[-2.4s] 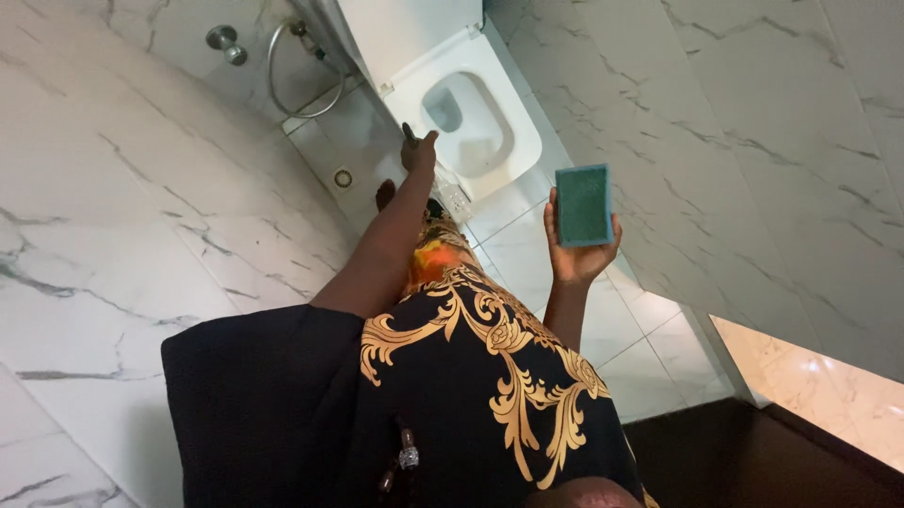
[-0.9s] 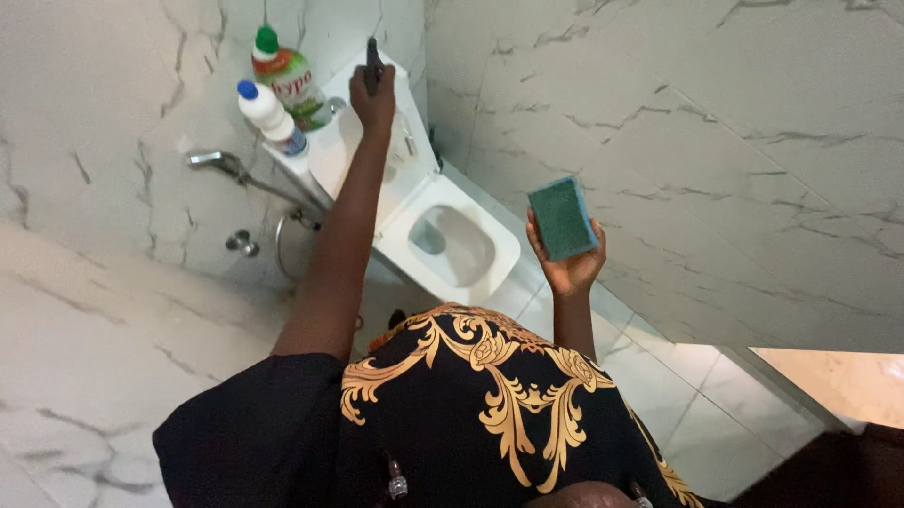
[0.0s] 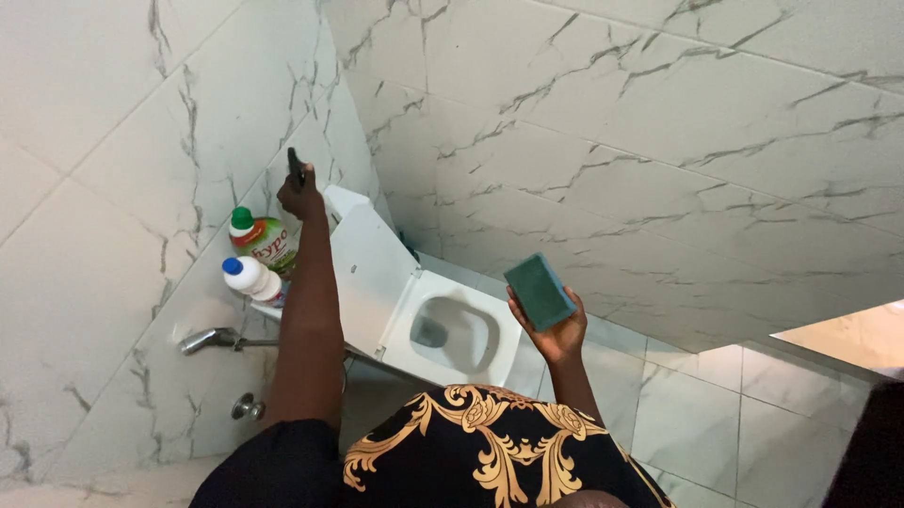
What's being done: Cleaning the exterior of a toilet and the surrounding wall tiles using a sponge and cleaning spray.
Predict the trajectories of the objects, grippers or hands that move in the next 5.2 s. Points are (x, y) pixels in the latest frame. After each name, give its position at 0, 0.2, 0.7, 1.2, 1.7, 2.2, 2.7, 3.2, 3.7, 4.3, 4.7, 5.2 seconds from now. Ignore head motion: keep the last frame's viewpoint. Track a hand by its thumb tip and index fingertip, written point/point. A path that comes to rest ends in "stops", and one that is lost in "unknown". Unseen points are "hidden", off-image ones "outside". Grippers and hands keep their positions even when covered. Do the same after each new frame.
green and blue sponge: (540, 292) (538, 291) (533, 284) (478, 272) (397, 230) (355, 218) (382, 196) (359, 267) (372, 207) (400, 242) (422, 269) (633, 360)
clear spray bottle with black nozzle: (316, 209) (314, 203) (329, 183) stops
left hand: (311, 156)/(304, 170) (312, 162)/(302, 172) (342, 215)/(313, 209) (357, 263)/(347, 251) (349, 241)/(339, 233) (338, 239)/(336, 228) (332, 239)/(338, 229) (331, 238)/(335, 228) (346, 222)/(343, 209) (361, 248)/(358, 236) (381, 261)/(377, 246) (547, 329)/(542, 313)
right hand: (571, 287)/(532, 274) (570, 288)/(533, 274) (563, 277)/(524, 266) (498, 259)/(472, 258) (400, 224)/(404, 216) (344, 226)/(353, 212) (382, 203)/(384, 187) (356, 266)/(362, 256) (365, 213)/(374, 201) (354, 259)/(355, 256) (438, 267)/(434, 258) (656, 372)/(648, 350)

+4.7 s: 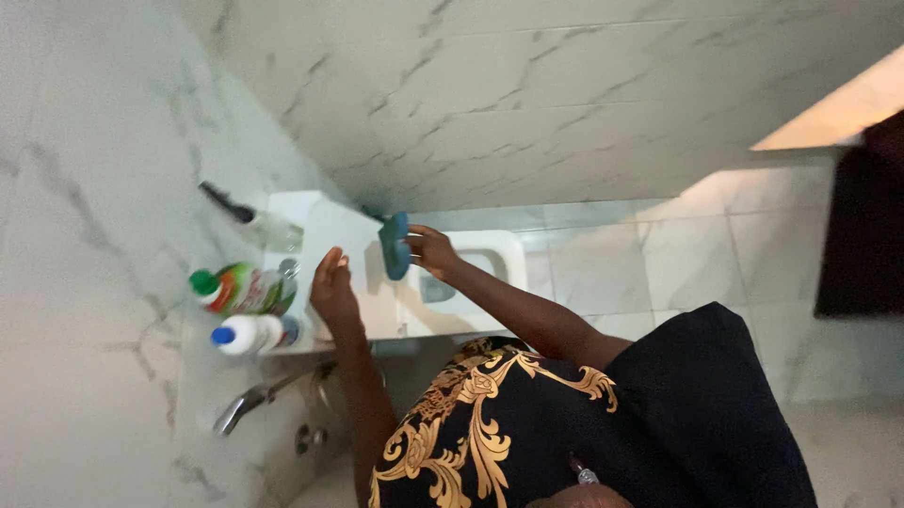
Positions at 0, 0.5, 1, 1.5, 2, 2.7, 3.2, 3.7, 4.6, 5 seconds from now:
green and blue sponge: (395, 246) (630, 233) (844, 264) outside outside outside (697, 84) (557, 170) (412, 181) (373, 186)
left hand: (346, 264)/(336, 251) (532, 247)/(523, 232) (829, 227)/(830, 218) outside outside outside (661, 89)/(663, 81) (491, 199)/(491, 192) (342, 211)/(328, 209) (324, 203)/(309, 186)
right hand: (409, 236)/(402, 228) (657, 235)/(642, 216) (876, 275)/(867, 251) outside outside outside (721, 70)/(703, 65) (570, 155)/(557, 152) (418, 167)/(406, 168) (375, 176)/(370, 171)

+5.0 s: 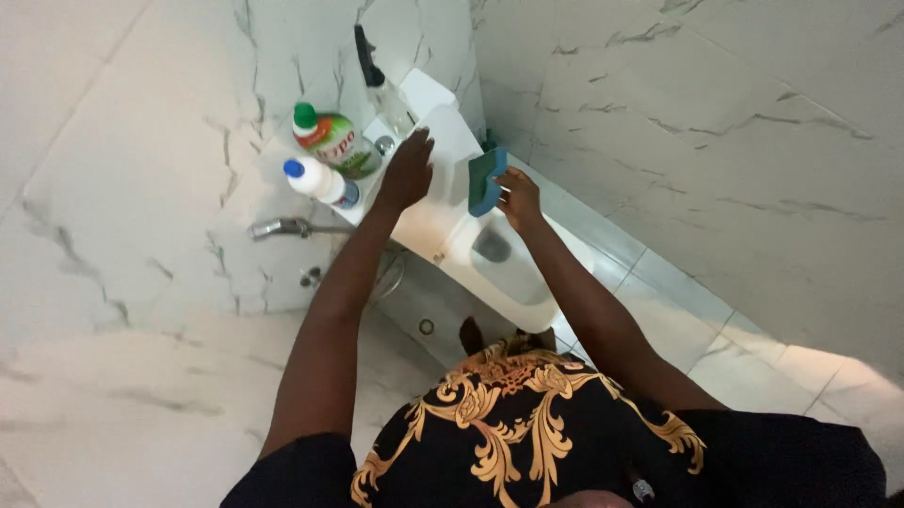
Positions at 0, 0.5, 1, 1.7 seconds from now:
green and blue sponge: (486, 181) (421, 130) (450, 157) (417, 141)
left hand: (429, 162)/(427, 137) (412, 145)/(409, 116) (404, 147)/(401, 117) (402, 151)/(400, 119)
right hand: (496, 174)/(494, 163) (417, 144)/(421, 125) (448, 159)/(458, 147) (411, 152)/(421, 133)

